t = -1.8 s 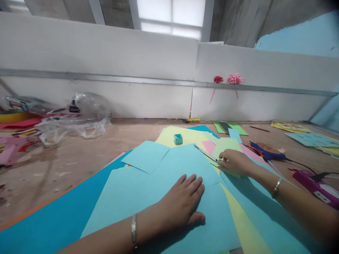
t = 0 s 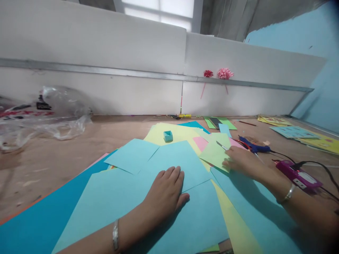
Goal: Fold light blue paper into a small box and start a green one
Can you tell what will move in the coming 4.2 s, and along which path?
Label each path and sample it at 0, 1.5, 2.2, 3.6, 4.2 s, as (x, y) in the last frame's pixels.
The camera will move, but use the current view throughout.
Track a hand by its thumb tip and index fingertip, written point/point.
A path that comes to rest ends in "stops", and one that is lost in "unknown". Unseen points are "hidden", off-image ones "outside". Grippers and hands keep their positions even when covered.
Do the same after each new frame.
pen with dark cap: (226, 149) (232, 156) stops
light green paper square: (215, 153) (220, 161) (220, 159) (184, 155) (176, 163)
left hand: (185, 194)/(183, 174) (186, 193)/(184, 174) (187, 194)/(184, 174) (163, 156)/(167, 155) (166, 158)/(161, 153)
right hand: (225, 163)/(229, 162) (218, 155)/(210, 151) (217, 153)/(210, 150) (188, 147)/(189, 138) (188, 148)/(187, 147)

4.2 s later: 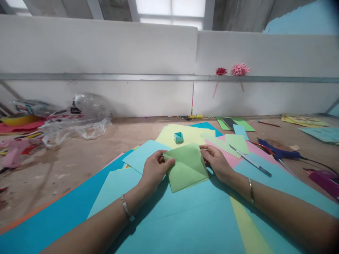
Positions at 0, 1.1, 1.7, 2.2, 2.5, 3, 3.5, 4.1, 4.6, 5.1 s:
light green paper square: (186, 167) (185, 164) (178, 173) (185, 181) (185, 183) (191, 184) (194, 187) (197, 173) (196, 186) (199, 186)
left hand: (176, 160)/(171, 155) (171, 154)/(169, 155) (179, 160)/(176, 161) unknown
right hand: (199, 150)/(198, 149) (205, 154)/(194, 144) (194, 175)/(192, 176) (192, 171)/(193, 175) (191, 172)/(193, 171) (191, 168)/(193, 172) (194, 166)/(195, 173) (200, 154)/(201, 158) (194, 167)/(197, 173) (194, 167)/(197, 173)

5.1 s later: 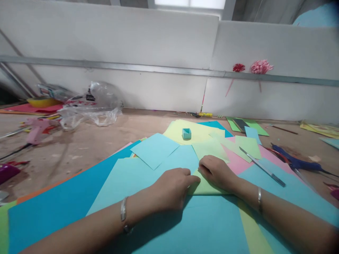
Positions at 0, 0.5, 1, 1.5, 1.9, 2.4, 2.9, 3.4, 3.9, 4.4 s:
light green paper square: (206, 185) (206, 186) (207, 185) (202, 184) (197, 185) (197, 185) (205, 186) (201, 185) (205, 188) (193, 168)
left hand: (183, 191)/(196, 186) (192, 183)/(199, 180) (193, 196)/(195, 196) (197, 212)/(198, 210) (197, 221)/(199, 196) (193, 224)/(176, 220) (213, 227)/(203, 189) (195, 160)/(190, 172) (202, 180)/(187, 183) (188, 155)/(180, 165)
right hand: (201, 166)/(203, 172) (202, 167)/(203, 172) (202, 166)/(204, 172) (203, 165)/(204, 174) (205, 165)/(205, 175) (204, 164)/(205, 175) (203, 167)/(205, 176) (205, 163)/(207, 169) (201, 167)/(205, 174) (205, 154)/(207, 161)

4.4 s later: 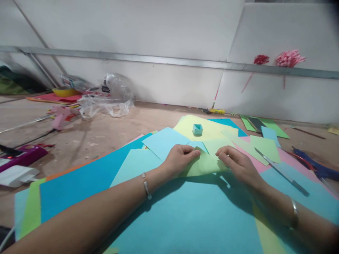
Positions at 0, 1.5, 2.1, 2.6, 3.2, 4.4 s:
light green paper square: (206, 165) (204, 170) (202, 168) (202, 170) (202, 170) (199, 169)
left hand: (201, 152)/(192, 161) (194, 164)/(196, 166) (196, 182)/(195, 167) (194, 185)/(194, 166) stops
right hand: (220, 152)/(221, 160) (213, 166)/(215, 171) (197, 203)/(196, 177) (206, 196)/(209, 176) (208, 189)/(211, 182) (218, 178)/(212, 180)

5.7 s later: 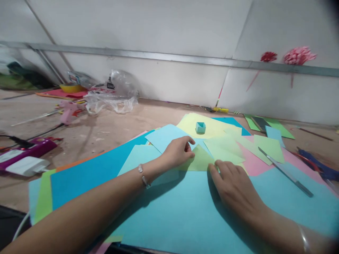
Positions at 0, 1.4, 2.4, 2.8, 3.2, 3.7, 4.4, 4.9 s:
light green paper square: (200, 160) (221, 230) (222, 234) (226, 201) (211, 159) (213, 158) (223, 160) (209, 152)
left hand: (191, 154)/(193, 148) (217, 204)/(224, 171) (218, 204)/(225, 199) (220, 185)/(217, 152) (209, 155)/(202, 139) (205, 155)/(202, 154) (218, 173)/(219, 151) (197, 150)/(199, 153)
right hand: (220, 173)/(212, 165) (216, 182)/(208, 184) (215, 183)/(212, 195) (237, 153)/(230, 146) (220, 154)/(222, 157) (219, 156)/(217, 155) (227, 160)/(219, 152) (220, 161)/(214, 149)

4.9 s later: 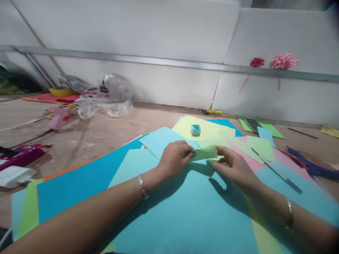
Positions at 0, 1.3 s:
light green paper square: (204, 155) (206, 166)
left hand: (192, 153)/(194, 155) (194, 157)/(199, 160)
right hand: (214, 163)/(209, 151) (217, 153)/(216, 157)

